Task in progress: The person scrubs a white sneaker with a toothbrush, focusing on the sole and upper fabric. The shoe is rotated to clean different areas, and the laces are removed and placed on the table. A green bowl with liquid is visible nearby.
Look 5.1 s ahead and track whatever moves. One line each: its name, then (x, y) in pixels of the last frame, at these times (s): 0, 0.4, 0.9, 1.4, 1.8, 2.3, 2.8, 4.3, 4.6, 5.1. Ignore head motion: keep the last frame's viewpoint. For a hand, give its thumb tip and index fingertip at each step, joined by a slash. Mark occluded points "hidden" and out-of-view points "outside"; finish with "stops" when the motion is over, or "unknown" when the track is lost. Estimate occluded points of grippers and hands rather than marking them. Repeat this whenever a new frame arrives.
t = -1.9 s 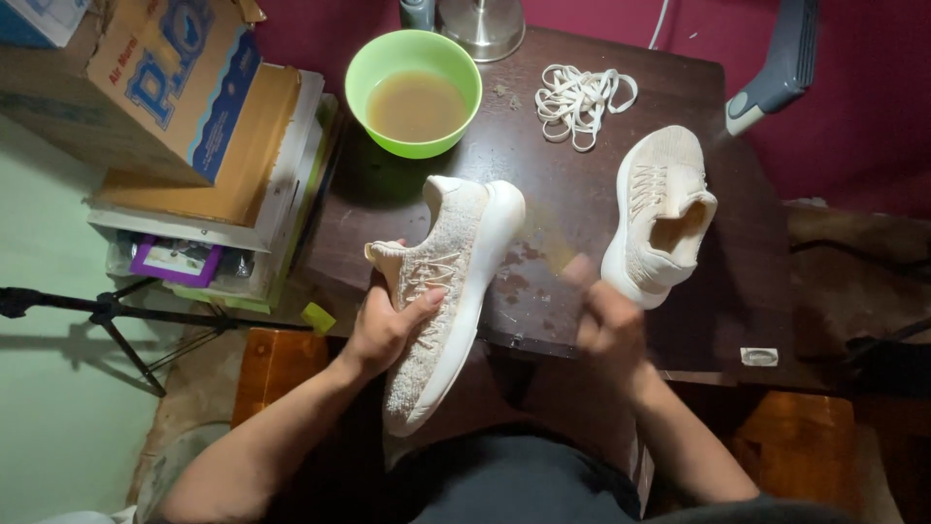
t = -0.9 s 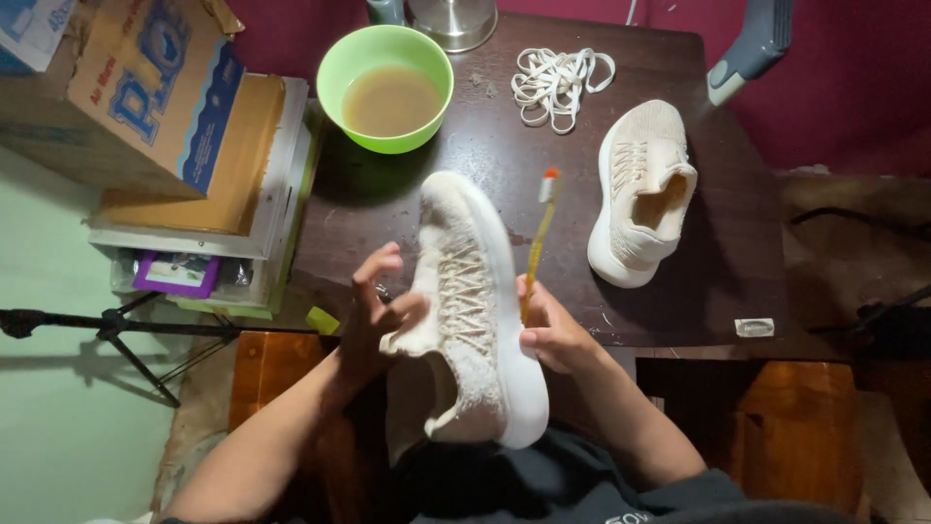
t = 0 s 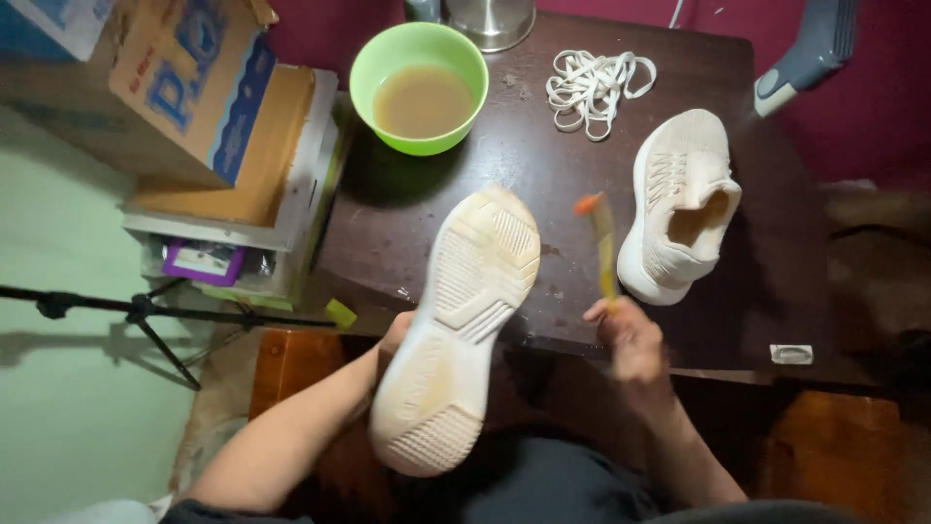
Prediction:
white knit sneaker: (457, 332) (454, 335) (449, 335) (445, 314) (447, 316) (448, 341) (448, 343) (450, 337) (450, 335) (438, 332)
yellow toothbrush with orange tip: (605, 265) (505, 306) (572, 232) (510, 295) (549, 247) (550, 232) (538, 231) (524, 255) (529, 259) (580, 250)
left hand: (480, 330)/(482, 261) (471, 347)/(484, 281) (464, 351)/(490, 290) (412, 325)/(456, 275) (423, 299)/(439, 265) (435, 341)/(457, 295) (440, 334)/(458, 300) (439, 341)/(457, 298) (442, 333)/(457, 295) (424, 309)/(458, 279)
right hand: (612, 316)/(589, 315) (558, 344)/(528, 341) (603, 293)/(583, 256) (553, 340)/(528, 319) (582, 309)/(563, 275) (581, 295)/(557, 263) (568, 291)/(550, 257) (564, 311)/(546, 284) (567, 316)/(550, 286) (602, 309)/(592, 278)

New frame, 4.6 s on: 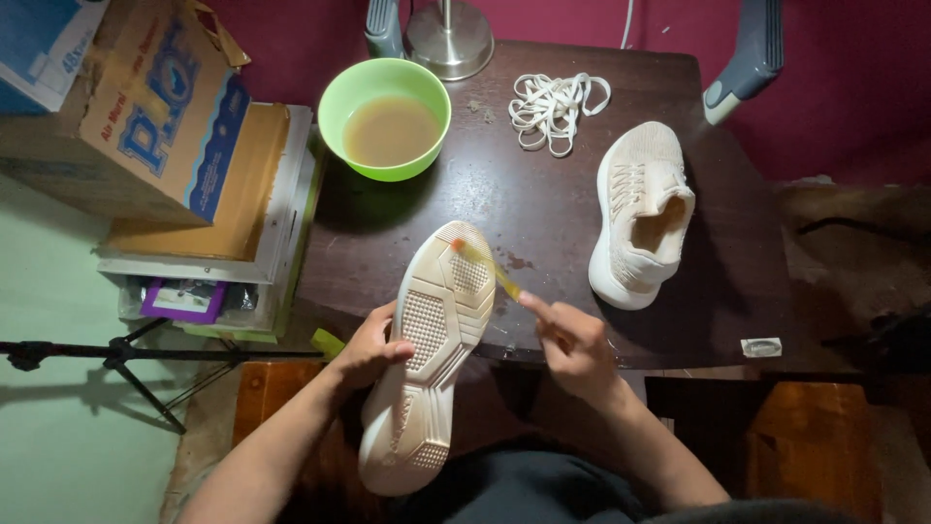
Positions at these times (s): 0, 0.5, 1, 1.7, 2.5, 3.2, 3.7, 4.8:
white knit sneaker: (428, 355) (414, 353) (417, 341) (409, 311) (402, 313) (405, 308) (409, 307) (371, 327)
yellow toothbrush with orange tip: (500, 275) (549, 263) (484, 304) (446, 426) (468, 401) (471, 336) (504, 315) (466, 300)
left hand: (418, 354)/(433, 315) (397, 331)/(432, 300) (396, 304)/(412, 285) (378, 286)/(412, 277) (371, 297)/(409, 275) (386, 289)/(393, 282) (396, 277)/(385, 281) (356, 280)/(415, 284)
right hand: (542, 327)/(522, 299) (575, 318)/(561, 289) (527, 339)/(498, 320) (511, 429)/(470, 430) (523, 438)/(497, 415) (510, 383)/(489, 381) (537, 370)/(523, 335) (503, 336)/(485, 308)

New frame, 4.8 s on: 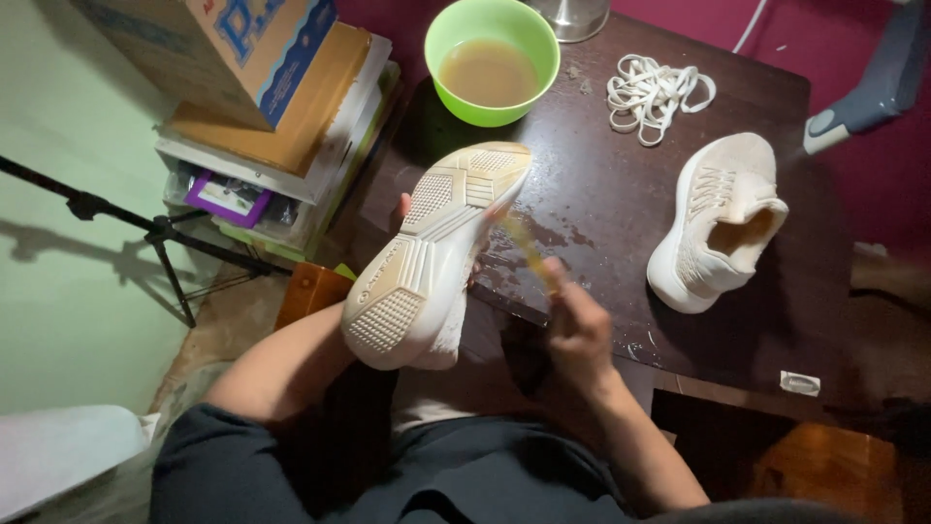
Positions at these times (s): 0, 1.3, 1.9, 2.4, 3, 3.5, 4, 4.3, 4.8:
white knit sneaker: (433, 255) (473, 289) (476, 302) (474, 297) (480, 293) (451, 265) (471, 258) (475, 253) (460, 259)
yellow toothbrush with orange tip: (531, 253) (528, 371) (589, 301) (593, 299) (560, 293) (654, 264) (524, 274) (526, 266) (540, 277)
left hand: (435, 203)/(482, 226) (466, 240)/(463, 207) (476, 259)/(478, 224) (471, 237)/(471, 216) (471, 252)/(474, 224) (450, 247)/(448, 209) (472, 250)/(466, 214) (465, 277)/(449, 253) (459, 277)/(408, 295)
right hand: (558, 297)/(549, 265) (601, 398)/(569, 374) (619, 330)/(605, 315) (627, 348)/(614, 314) (609, 334)/(591, 299) (671, 318)/(671, 287) (564, 335)/(546, 300) (557, 322)/(540, 287) (570, 310)/(557, 280)

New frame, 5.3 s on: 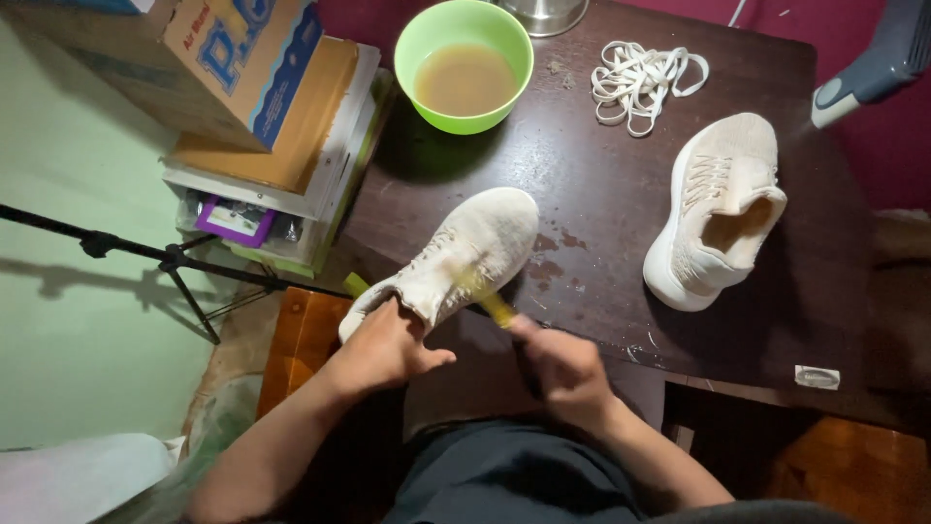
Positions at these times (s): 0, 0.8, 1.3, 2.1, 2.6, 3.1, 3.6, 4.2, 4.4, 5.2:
white knit sneaker: (445, 271) (464, 254) (463, 255) (453, 273) (451, 269) (442, 271) (420, 270) (426, 268) stops
yellow toothbrush with orange tip: (493, 304) (513, 299) (491, 333) (506, 310) (502, 333) (524, 309) (564, 243) (493, 289) (468, 304) (505, 263)
left hand: (470, 350)/(425, 311) (435, 325)/(452, 306) (432, 331)/(439, 335) (477, 356)/(461, 375) (460, 371)/(474, 362) (481, 369)/(471, 377) (475, 345)/(452, 349) (478, 342)/(459, 339) (474, 336)/(465, 337) (467, 324)/(458, 329)
right hand: (530, 350)/(512, 351) (553, 346)/(536, 321) (539, 379)/(514, 352) (565, 358)/(536, 329) (572, 363)/(541, 339) (568, 332)/(533, 314) (577, 344)/(564, 293) (533, 355)/(513, 320) (498, 391)/(479, 349) (530, 352)/(508, 311)

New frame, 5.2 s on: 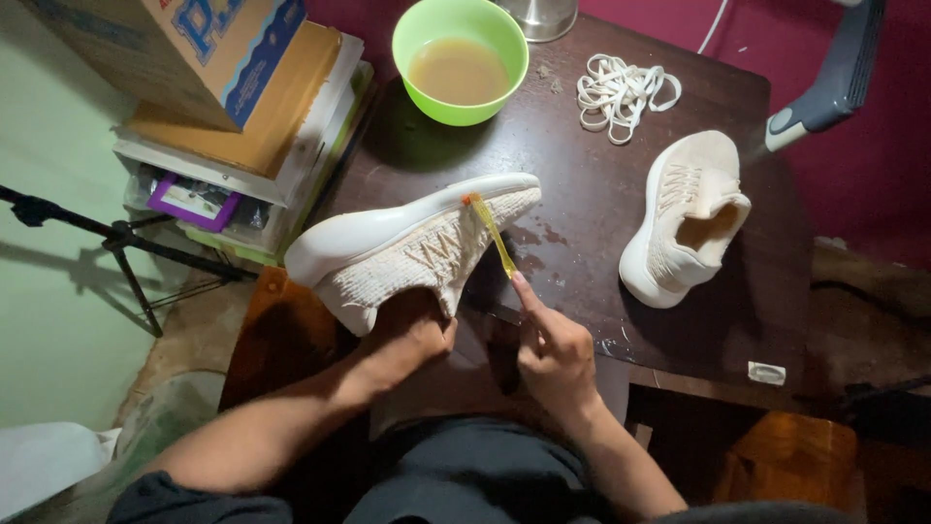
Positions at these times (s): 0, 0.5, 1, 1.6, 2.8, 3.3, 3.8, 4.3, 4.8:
white knit sneaker: (410, 249) (413, 244) (421, 238) (446, 244) (463, 256) (474, 267) (485, 287) (470, 280) (490, 284)
yellow toothbrush with orange tip: (499, 245) (505, 239) (472, 294) (559, 251) (607, 226) (510, 302) (570, 279) (577, 259) (540, 317)
left hand: (449, 311)/(439, 315) (467, 308)/(429, 308) (452, 336)/(441, 332) (469, 360)/(432, 355) (458, 368)/(439, 332) (435, 365)/(426, 369) (416, 344)/(482, 300) (389, 317)/(401, 316) (382, 248)/(487, 273)
right hand: (517, 334)/(501, 291) (530, 317)/(505, 290) (538, 331)/(509, 306) (544, 319)/(545, 296) (618, 297)/(613, 266) (556, 333)/(543, 321) (598, 331)/(579, 290) (602, 339)/(579, 304) (604, 359)/(569, 339)

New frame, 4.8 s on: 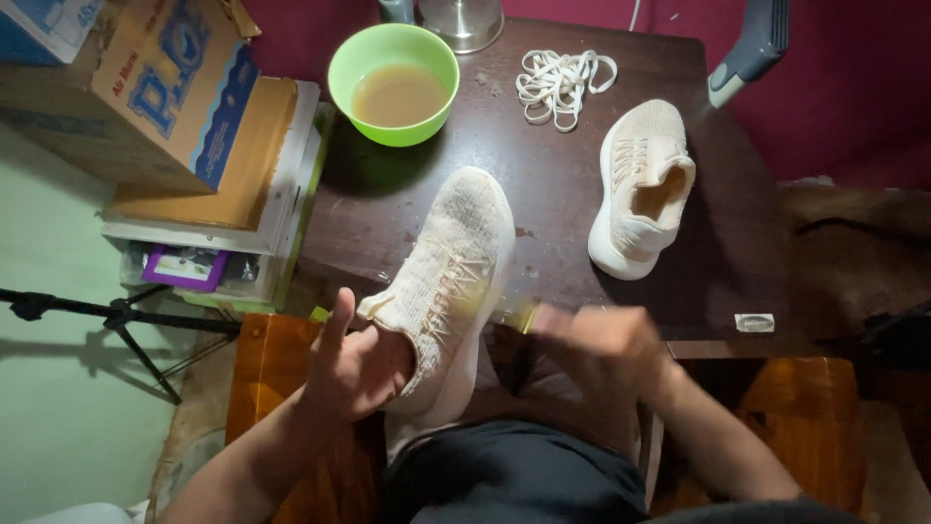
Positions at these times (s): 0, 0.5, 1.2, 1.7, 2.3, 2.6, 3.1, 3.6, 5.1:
white knit sneaker: (448, 291) (436, 298) (433, 292) (436, 289) (449, 292) (452, 291) (436, 264) (444, 272) (388, 254)
yellow toothbrush with orange tip: (506, 313) (471, 402) (474, 390) (499, 344) (555, 233) (532, 280) (476, 317) (455, 330) (452, 292)
left hand: (337, 277)/(445, 282) (319, 272)/(435, 273) (313, 268)/(429, 270) (338, 269)/(438, 270) (353, 276)/(431, 271) (363, 297)/(435, 287) (408, 337)/(422, 333) (396, 338)/(432, 312) (424, 354)/(400, 366)
right hand: (574, 342)/(537, 329) (544, 389)/(509, 387) (551, 388)/(506, 369) (574, 337)/(540, 328) (604, 285)/(579, 289) (598, 290)/(568, 275) (529, 329)/(527, 325) (497, 356)/(482, 342) (519, 342)/(484, 318)

